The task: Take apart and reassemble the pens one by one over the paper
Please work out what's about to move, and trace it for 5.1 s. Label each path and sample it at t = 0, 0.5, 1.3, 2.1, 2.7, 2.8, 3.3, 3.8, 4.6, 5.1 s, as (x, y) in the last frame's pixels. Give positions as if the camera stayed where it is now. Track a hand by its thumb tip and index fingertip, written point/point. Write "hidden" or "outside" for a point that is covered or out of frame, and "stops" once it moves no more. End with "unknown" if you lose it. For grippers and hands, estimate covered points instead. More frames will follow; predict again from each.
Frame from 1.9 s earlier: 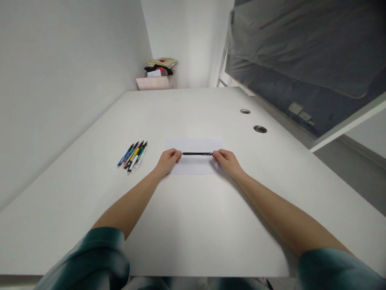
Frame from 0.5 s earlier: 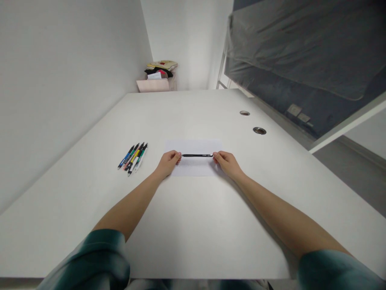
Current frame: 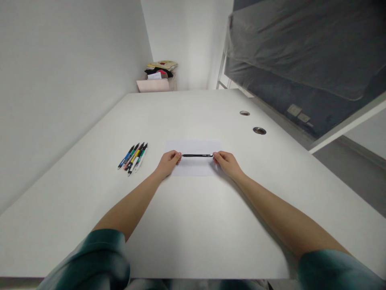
black retractable pen: (197, 155) (198, 156) (199, 157) (199, 165) (199, 164) (200, 164) (200, 162) stops
left hand: (183, 153)/(180, 160) (182, 154)/(180, 159) (184, 159)/(185, 157) (188, 158)/(182, 167) (185, 162)/(186, 163) (185, 161)/(186, 164) (186, 163)/(188, 162) stops
right hand: (213, 153)/(215, 162) (213, 153)/(214, 161) (212, 159)/(208, 155) (203, 169)/(204, 170) (204, 167)/(201, 166) (204, 167)/(200, 165) (205, 166)/(201, 162) stops

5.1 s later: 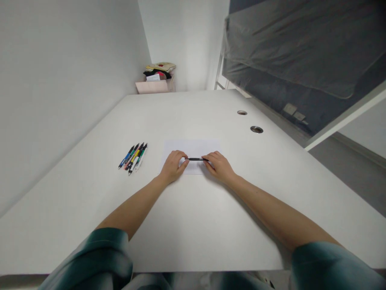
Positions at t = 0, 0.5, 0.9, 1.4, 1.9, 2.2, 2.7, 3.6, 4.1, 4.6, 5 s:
black retractable pen: (200, 160) (202, 159) (212, 154) (205, 156) stops
thin ink refill: hidden hidden (192, 154) (193, 158) (195, 158) (196, 160) (198, 162) stops
small pen tip cone: hidden hidden (182, 156) (184, 158) (185, 158) (187, 159) (190, 162) (184, 162) stops
left hand: (187, 160)/(188, 160) (187, 161)/(191, 159) (182, 157)/(184, 157) (184, 159)/(186, 159) (186, 160)/(187, 160) (186, 161)/(188, 161) (191, 163)/(192, 163) (187, 163)/(187, 161) (185, 165)/(182, 154) stops
right hand: (204, 162)/(199, 160) (204, 162)/(200, 160) (214, 157)/(210, 155) (210, 159)/(205, 158) (207, 160)/(203, 156) (204, 161)/(201, 162) (200, 164)/(198, 161) (202, 163)/(201, 162) (209, 165)/(210, 154) stops

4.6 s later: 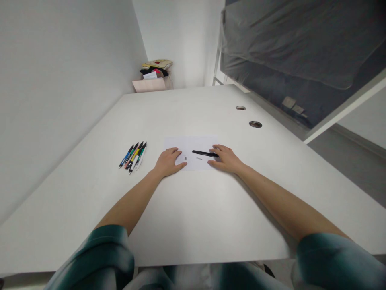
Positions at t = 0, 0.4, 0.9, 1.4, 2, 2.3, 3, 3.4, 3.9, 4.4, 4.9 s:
small pen tip cone: (186, 158) (186, 158) (186, 158) (186, 158) (186, 158) (186, 158) (186, 158) (186, 158) (188, 158) (196, 161) (197, 159)
left hand: (185, 163)/(182, 153) (185, 163)/(181, 153) (195, 170)/(195, 157) (194, 167)/(195, 160) (192, 164)/(193, 166) (192, 164)/(193, 165) (196, 163)/(196, 164) (190, 160)/(189, 154) (189, 160)/(191, 159) (194, 164)/(197, 162) (196, 162)/(199, 159)
right hand: (209, 162)/(209, 152) (209, 162)/(209, 152) (207, 164)/(205, 156) (207, 163)/(206, 161) (206, 164)/(204, 167) (205, 164)/(203, 167) (201, 164)/(198, 163) (204, 162)/(201, 162) stops

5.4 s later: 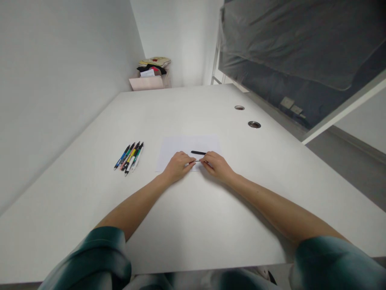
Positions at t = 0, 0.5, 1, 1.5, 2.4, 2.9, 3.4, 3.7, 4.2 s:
black retractable pen: (202, 153) (206, 153) (210, 153) (211, 152) (210, 152) (202, 156) stops
thin ink refill: (198, 161) (193, 157) (188, 153) (187, 153) (187, 154) (188, 156) hidden hidden hidden
small pen tip cone: (194, 162) (184, 157) (180, 154) (179, 154) (179, 155) (186, 156) (189, 157) stops
left hand: (195, 163)/(197, 162) (185, 158)/(187, 158) (180, 156)/(181, 155) (179, 156)/(180, 156) (179, 156)/(180, 156) (186, 158)/(188, 158) (188, 158)/(191, 155) (189, 159)/(190, 158) (189, 159)/(189, 158)
right hand: (203, 162)/(199, 164) (209, 154)/(205, 151) (213, 154)/(210, 153) (215, 154)/(212, 153) (215, 154)/(212, 153) (208, 159)/(202, 156) (207, 159)/(202, 156) stops

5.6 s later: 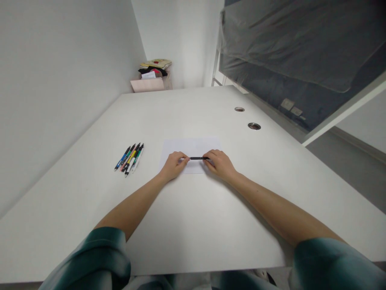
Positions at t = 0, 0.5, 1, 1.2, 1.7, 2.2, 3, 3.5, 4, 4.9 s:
black retractable pen: (201, 158) (201, 160) (200, 159) (200, 159) (202, 154) (200, 156) (203, 150) (222, 147) (220, 146) (210, 154)
right hand: (205, 161)/(202, 159) (204, 162)/(202, 160) (203, 160)/(202, 160) (204, 160)/(202, 157) (206, 155)/(204, 155) (206, 158)/(204, 156) (219, 141)/(211, 145) (209, 148)/(209, 149) (210, 149)/(211, 152) (203, 152)/(198, 157)

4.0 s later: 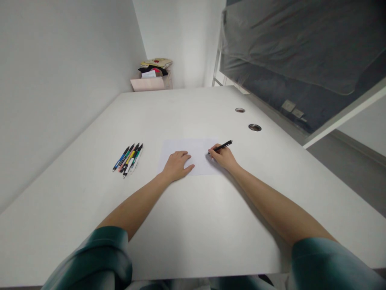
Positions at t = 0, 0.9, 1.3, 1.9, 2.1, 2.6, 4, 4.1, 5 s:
black retractable pen: (220, 147) (209, 156) (205, 153) (204, 153) (201, 152) (198, 151) (197, 154) (197, 155) (205, 155)
left hand: (192, 166)/(191, 158) (193, 162)/(195, 161) (191, 160)/(192, 160) (189, 160)/(190, 159) (186, 158)/(187, 156) (182, 153)/(187, 149) (182, 153)/(185, 152) (182, 153)/(184, 151) (186, 158)/(188, 152)
right hand: (209, 150)/(211, 153) (202, 154)/(198, 158) (219, 139)/(207, 152) (220, 139)/(206, 151) (217, 142)/(211, 148) (212, 151)/(210, 149) (208, 160)/(209, 157) (208, 162)/(208, 160) (207, 160)/(203, 155)

